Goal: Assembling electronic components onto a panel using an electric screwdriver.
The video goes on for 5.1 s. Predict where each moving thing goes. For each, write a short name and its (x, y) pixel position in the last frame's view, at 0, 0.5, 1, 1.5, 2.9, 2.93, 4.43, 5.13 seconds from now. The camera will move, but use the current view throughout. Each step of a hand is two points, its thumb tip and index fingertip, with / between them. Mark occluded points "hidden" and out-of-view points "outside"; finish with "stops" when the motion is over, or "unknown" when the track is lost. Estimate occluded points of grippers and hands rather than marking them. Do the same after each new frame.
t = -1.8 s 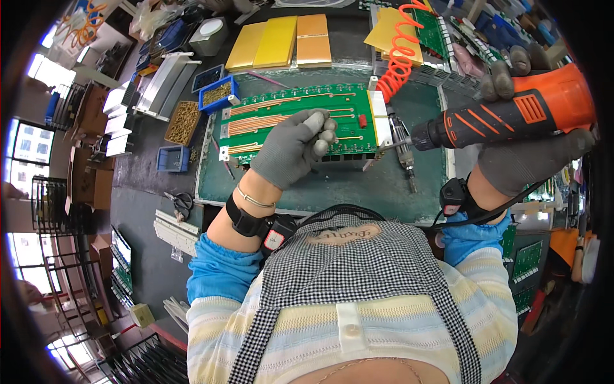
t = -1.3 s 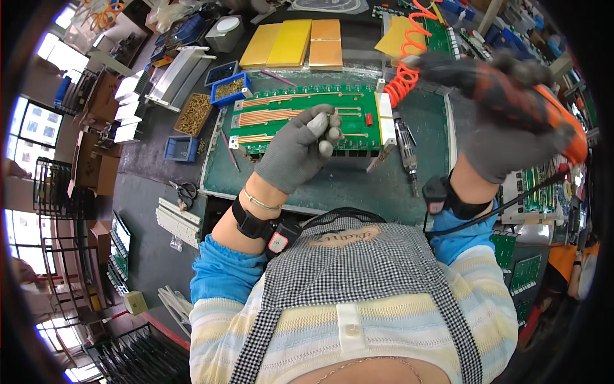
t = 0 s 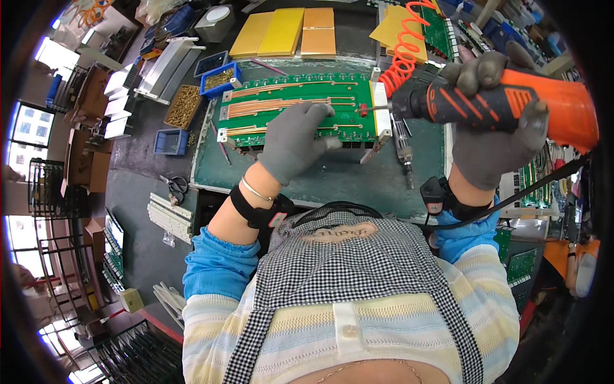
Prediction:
orange and black electric screwdriver: (499, 106) (468, 107) (388, 39) (339, 21) (355, 23) (348, 25) (358, 11) (483, 56)
left hand: (335, 140)/(329, 106) (339, 142)/(329, 118) (340, 140)/(331, 118) (341, 144)/(333, 121) (356, 138)/(353, 118) (356, 138)/(353, 118) (347, 133)/(347, 120) (350, 134)/(351, 119)
right hand: (546, 120)/(510, 48) (499, 136)/(462, 40) (361, 72)/outside (378, 68)/outside (333, 79)/(305, 26) (329, 80)/(299, 22) (317, 60)/(318, 7) (485, 52)/outside

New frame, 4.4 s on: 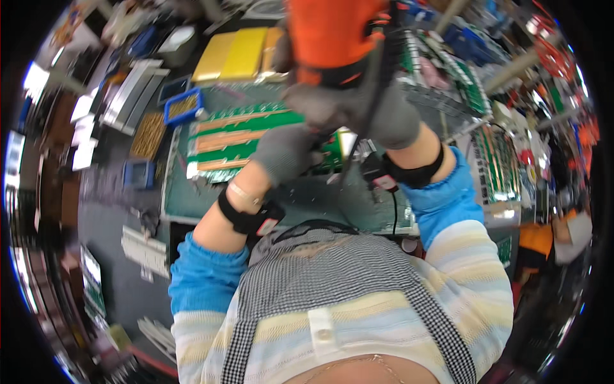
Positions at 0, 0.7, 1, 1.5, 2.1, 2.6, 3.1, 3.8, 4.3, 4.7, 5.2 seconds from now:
orange and black electric screwdriver: (331, 48) (453, 89) (434, 103) (367, 63) (345, 51) (350, 66) (363, 69) (404, 75) (349, 58) (362, 64) (484, 154)
right hand: (288, 102)/(289, 44) (456, 87)/(441, 30) (422, 110)/(419, 42) (350, 91)/(333, 34) (313, 87)/(294, 46) (293, 109)/(309, 25) (310, 102)/(313, 38) (370, 88)/(369, 26) (301, 121)/(288, 59) (307, 115)/(299, 49) (519, 172)/(500, 112)

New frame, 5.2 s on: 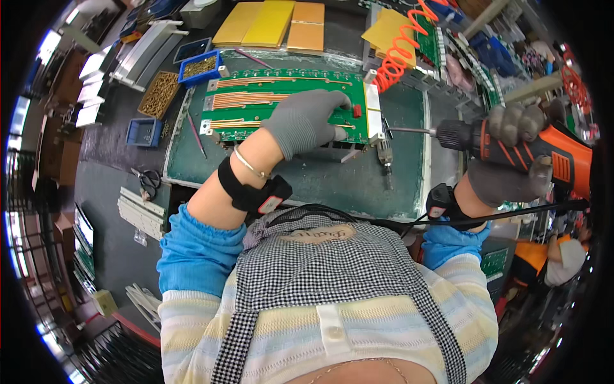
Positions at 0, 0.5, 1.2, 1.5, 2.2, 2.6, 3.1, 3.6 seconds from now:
orange and black electric screwdriver: (516, 148) (508, 194) (468, 163) (391, 136) (338, 97) (333, 90) (370, 64) (489, 126)
left hand: (341, 134)/(347, 109) (349, 131)/(351, 124) (247, 171)/(256, 166) (227, 163)/(234, 158) (223, 132)/(236, 140) (226, 129)/(237, 135) (184, 133)/(193, 118) (194, 144)/(190, 142)
right hand: (546, 171)/(534, 113) (524, 200)/(529, 154) (516, 191)/(480, 120) (332, 83)/(318, 56) (248, 82)/(244, 69) (250, 75)/(245, 70) (424, 60)/(382, 43) (532, 144)/(513, 104)

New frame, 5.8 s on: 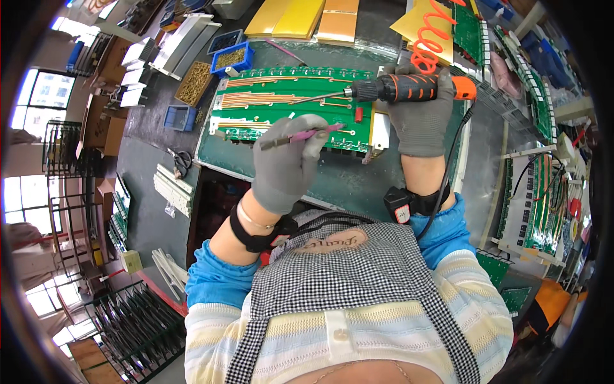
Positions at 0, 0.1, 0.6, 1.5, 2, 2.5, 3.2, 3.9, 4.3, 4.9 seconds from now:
orange and black electric screwdriver: (411, 88) (421, 88) (460, 100) (534, 146) (492, 156) (410, 98) (338, 6) (352, 15) (312, 40) (303, 46)
purple tweezers: (302, 135) (304, 138) (382, 63) (385, 39) (296, 105) (303, 103) (276, 106) (204, 138) stops
left hand: (324, 133)/(323, 124) (329, 130)/(328, 127) (367, 97)/(352, 93) (358, 82)/(351, 74) (299, 102)/(298, 96) (299, 99)/(301, 94) (265, 103)/(269, 90) (191, 107)/(195, 109) (325, 124)/(336, 102) (339, 132)/(345, 117)
right hand: (448, 74)/(421, 66) (458, 77)/(432, 68) (493, 100)/(469, 83) (571, 169)/(559, 120) (520, 170)/(508, 78) (361, 118)/(370, 10) (323, 65)/(310, 53) (314, 56)/outside (285, 42)/(302, 7) (221, 63)/outside

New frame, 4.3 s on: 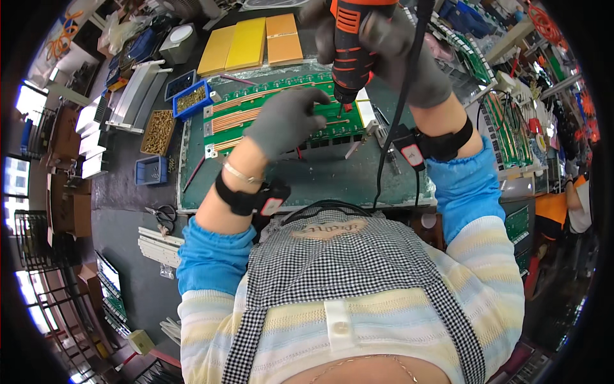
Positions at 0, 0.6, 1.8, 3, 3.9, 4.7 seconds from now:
orange and black electric screwdriver: (357, 29) (372, 27) (413, 37) (354, 7) (364, 8) (457, 105)
left hand: (321, 120)/(323, 101) (329, 129)/(329, 116) (328, 127)/(326, 115) (335, 125)/(331, 116) (334, 128)/(334, 115) (344, 156)/(342, 149)
right hand: (355, 25)/(334, 10) (359, 21)/outside (393, 38)/(381, 9) (327, 34)/(313, 8) (344, 11)/outside (503, 91)/(485, 59)

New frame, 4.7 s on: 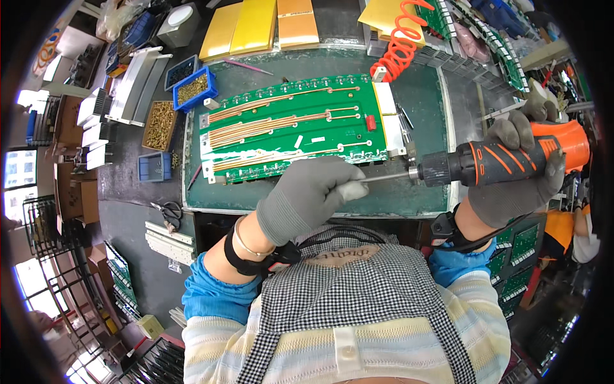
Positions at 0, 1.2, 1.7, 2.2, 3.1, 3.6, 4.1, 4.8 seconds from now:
orange and black electric screwdriver: (504, 158) hidden (442, 185) (451, 206) (526, 149) (507, 131) (406, 23) (530, 129)
left hand: (362, 193)/(360, 180) (211, 189)/(218, 182) (179, 182)/(205, 191) (234, 161)/(263, 181) (319, 158)/(303, 128) (342, 165)/(329, 152) (343, 165)/(328, 159) (168, 195)/(175, 182)
right hand: (559, 167)/(549, 111) (591, 222)/(589, 154) (549, 260)/(530, 123) (536, 264)/(518, 53) (563, 149)/(544, 74) (494, 139)/(496, 40) (386, 61)/(364, 60) (509, 154)/(506, 96)

